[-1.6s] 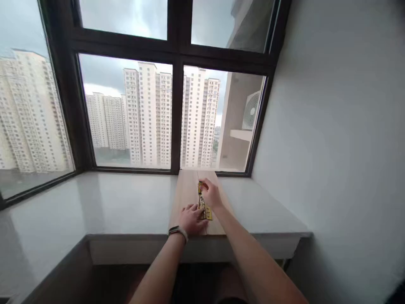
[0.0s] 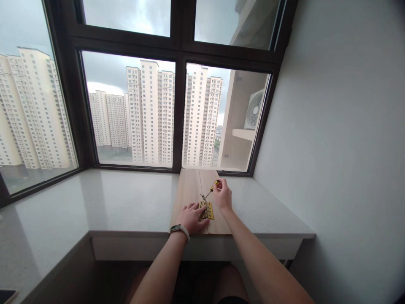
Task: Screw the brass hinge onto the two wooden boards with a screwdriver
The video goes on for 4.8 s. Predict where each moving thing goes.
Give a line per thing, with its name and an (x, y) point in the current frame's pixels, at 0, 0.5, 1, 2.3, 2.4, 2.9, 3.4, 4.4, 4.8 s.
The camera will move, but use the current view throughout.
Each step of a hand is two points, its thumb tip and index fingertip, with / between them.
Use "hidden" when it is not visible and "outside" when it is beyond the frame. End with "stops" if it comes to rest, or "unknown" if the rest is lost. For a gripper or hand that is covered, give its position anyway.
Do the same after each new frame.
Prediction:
yellow and black screwdriver: (213, 188) (212, 188) (210, 186) (204, 189) stops
right hand: (214, 184)/(216, 182) (213, 185)/(214, 182) (212, 183)/(214, 179) (206, 187)/(207, 183) stops

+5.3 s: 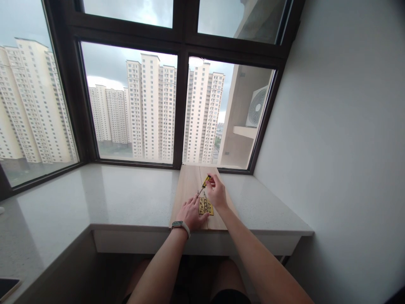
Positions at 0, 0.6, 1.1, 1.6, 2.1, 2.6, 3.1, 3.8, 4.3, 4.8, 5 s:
yellow and black screwdriver: (204, 184) (205, 183) (213, 182) (217, 185) (216, 185) (215, 185) stops
left hand: (209, 213)/(202, 197) (209, 214)/(204, 198) (210, 214)/(206, 203) stops
right hand: (207, 181)/(207, 176) (207, 181)/(207, 173) (215, 177)/(217, 169) (218, 180)/(219, 173) (217, 182)/(218, 174) (215, 182)/(215, 173) (215, 178)/(216, 177) (216, 178)/(213, 175) stops

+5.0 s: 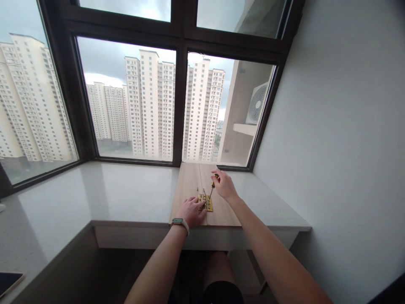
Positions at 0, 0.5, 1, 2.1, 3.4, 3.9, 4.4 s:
right hand: (212, 175)/(212, 175) (221, 189)/(216, 187) (217, 188)/(213, 186) (219, 187)/(215, 185) (217, 188)/(216, 186) (220, 189)/(215, 186) (216, 186)/(216, 186)

